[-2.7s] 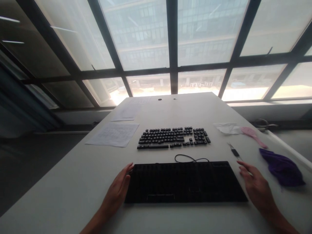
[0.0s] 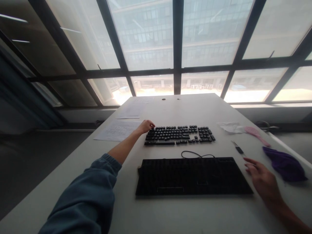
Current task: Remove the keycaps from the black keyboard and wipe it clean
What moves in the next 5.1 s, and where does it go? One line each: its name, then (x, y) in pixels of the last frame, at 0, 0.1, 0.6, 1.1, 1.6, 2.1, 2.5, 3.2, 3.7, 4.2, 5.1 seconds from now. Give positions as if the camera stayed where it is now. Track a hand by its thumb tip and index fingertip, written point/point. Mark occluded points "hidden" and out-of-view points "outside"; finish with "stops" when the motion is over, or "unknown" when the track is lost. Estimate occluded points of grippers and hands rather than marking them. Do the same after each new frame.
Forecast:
small black keycap: (153, 127) (153, 127) (152, 126) (137, 132) (138, 150) (143, 162) stops
small black keycap: (157, 128) (157, 128) (157, 128) (157, 128) (156, 128) (151, 158) (151, 160) (151, 160) (151, 162) stops
left hand: (153, 127)/(155, 127) (153, 127)/(155, 127) (152, 126)/(154, 125) (138, 132)/(139, 130) (139, 152)/(142, 148) (145, 162)/(147, 159) (144, 162)/(147, 160) (144, 163)/(147, 160) (144, 164)/(148, 161) (145, 164)/(149, 153) (147, 160)/(147, 152)
right hand: (248, 163)/(245, 159) (249, 163)/(246, 158) (197, 128)/(194, 127) (157, 126)/(156, 127) (155, 126)/(155, 126) (151, 158)/(151, 160) (152, 160)/(150, 162) (153, 161)/(151, 164) (152, 163)/(150, 165) (153, 162)/(153, 164) (152, 163)/(152, 159)

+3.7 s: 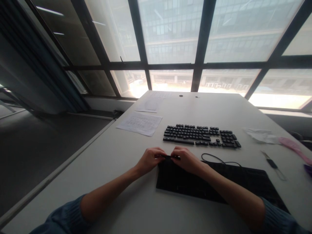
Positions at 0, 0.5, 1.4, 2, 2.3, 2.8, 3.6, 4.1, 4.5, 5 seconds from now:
small black modifier keycap: (165, 139) (165, 139) (165, 139) (165, 139) (165, 139) (165, 139) (160, 137) (158, 160) (157, 169) (158, 168)
small black modifier keycap: (169, 140) (169, 140) (169, 140) (169, 140) (169, 140) (169, 140) (169, 140) (176, 168) (173, 181) (173, 181)
left hand: (166, 159)/(169, 156) (166, 159)/(170, 149) (169, 156)/(167, 147) (168, 155)/(167, 151) (165, 147)/(164, 148) (162, 137)/(162, 137) (162, 139)/(163, 136) (156, 159)/(161, 160) (157, 168)/(160, 170) (157, 167)/(160, 168)
right hand: (173, 159)/(171, 160) (173, 159)/(174, 160) (172, 159)/(172, 155) (173, 158)/(174, 156) (175, 151)/(174, 152) (177, 142)/(174, 142) (170, 143)/(168, 142) (178, 172)/(178, 170) (176, 187)/(174, 185) (176, 186)/(174, 184)

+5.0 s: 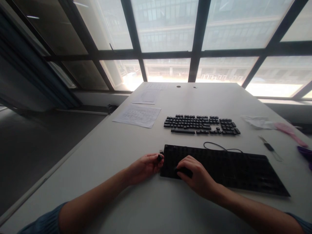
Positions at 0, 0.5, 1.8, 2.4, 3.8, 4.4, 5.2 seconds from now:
small black modifier keycap: (159, 158) (164, 164) (166, 172) (166, 172) (163, 169) hidden hidden
small black modifier keycap: (176, 169) (174, 170) (170, 172) (170, 171) (169, 170) hidden hidden
small black modifier keycap: (173, 131) (173, 131) (173, 131) (173, 131) (172, 130) (177, 164) (177, 173)
long black spacebar keycap: (185, 131) (185, 131) (185, 131) (185, 131) (184, 132) (198, 149) (200, 153)
left hand: (159, 157)/(162, 158) (163, 168)/(165, 164) (164, 174)/(165, 175) (165, 174)/(164, 178) (173, 131)/(174, 131) (178, 165)/(177, 163) (177, 175)/(178, 177)
right hand: (179, 173)/(178, 172) (177, 174)/(175, 172) (172, 174)/(173, 181) (171, 175)/(174, 181) (186, 133)/(186, 133) (203, 152)/(202, 152) (205, 157)/(204, 157)

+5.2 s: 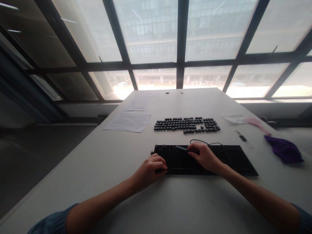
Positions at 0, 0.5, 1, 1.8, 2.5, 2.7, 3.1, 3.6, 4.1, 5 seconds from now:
long black spacebar keycap: (185, 149) (185, 159) (184, 159) (184, 159) (184, 160) (179, 163) (179, 165) (178, 166) (178, 166) (182, 167)
left hand: (166, 171)/(167, 173) (166, 170)/(167, 171) (166, 168)/(166, 169) (166, 168)/(166, 170) (167, 169)/(167, 170) (170, 165)/(173, 162) (174, 166)/(176, 165) (173, 168)/(175, 166) (174, 168)/(176, 168) (173, 170)/(175, 171)
right hand: (190, 152)/(189, 152) (190, 162)/(186, 161) (190, 162)/(186, 161) (189, 162)/(186, 161) (189, 162)/(186, 162) (188, 165)/(185, 165) (186, 166)/(183, 167) (184, 168)/(183, 169) (184, 168)/(183, 170) (198, 168)/(191, 170)

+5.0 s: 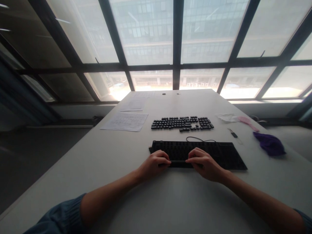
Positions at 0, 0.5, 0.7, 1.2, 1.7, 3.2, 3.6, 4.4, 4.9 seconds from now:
small black modifier keycap: (181, 130) (181, 130) (181, 130) (181, 130) (181, 129) (193, 160) (194, 160) (194, 163) (194, 163)
small black modifier keycap: (185, 130) (185, 130) (185, 130) (185, 130) (184, 128) (198, 160) (198, 160) (198, 163) (198, 163)
left hand: (169, 165)/(171, 166) (170, 164)/(171, 166) (170, 164)/(171, 166) (176, 135)/(177, 133) (181, 130)/(182, 130) (193, 162)/(195, 161) (194, 163)/(196, 163) (194, 164)/(195, 166) (194, 164)/(194, 167)
right hand: (192, 162)/(186, 164) (191, 163)/(186, 168) (191, 163)/(186, 168) (190, 131)/(188, 131) (185, 128)/(184, 130) (199, 161)/(197, 163) (199, 162)/(198, 163) (198, 163)/(199, 166) (198, 163)/(199, 166)

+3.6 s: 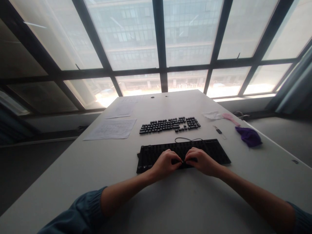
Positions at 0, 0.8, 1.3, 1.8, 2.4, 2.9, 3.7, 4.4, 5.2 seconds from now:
small black modifier keycap: (177, 131) (177, 131) (177, 131) (177, 131) (177, 131) (177, 129) (184, 140) (194, 159) (194, 159)
small black modifier keycap: (181, 131) (181, 131) (181, 131) (181, 131) (181, 131) (181, 129) (194, 140) (198, 158) (198, 159)
left hand: (181, 164)/(184, 164) (182, 166)/(183, 167) (182, 166)/(183, 168) (183, 165)/(182, 170) (179, 153)/(181, 151) (178, 131)/(178, 130) (184, 142)/(185, 140) (192, 162)/(196, 159) (193, 162)/(196, 160)
right hand: (187, 162)/(185, 164) (186, 164)/(187, 166) (186, 163)/(187, 167) (187, 164)/(189, 168) (189, 152)/(188, 153) (181, 130)/(180, 130) (194, 141)/(194, 142) (198, 160)/(197, 160) (198, 162)/(197, 162)

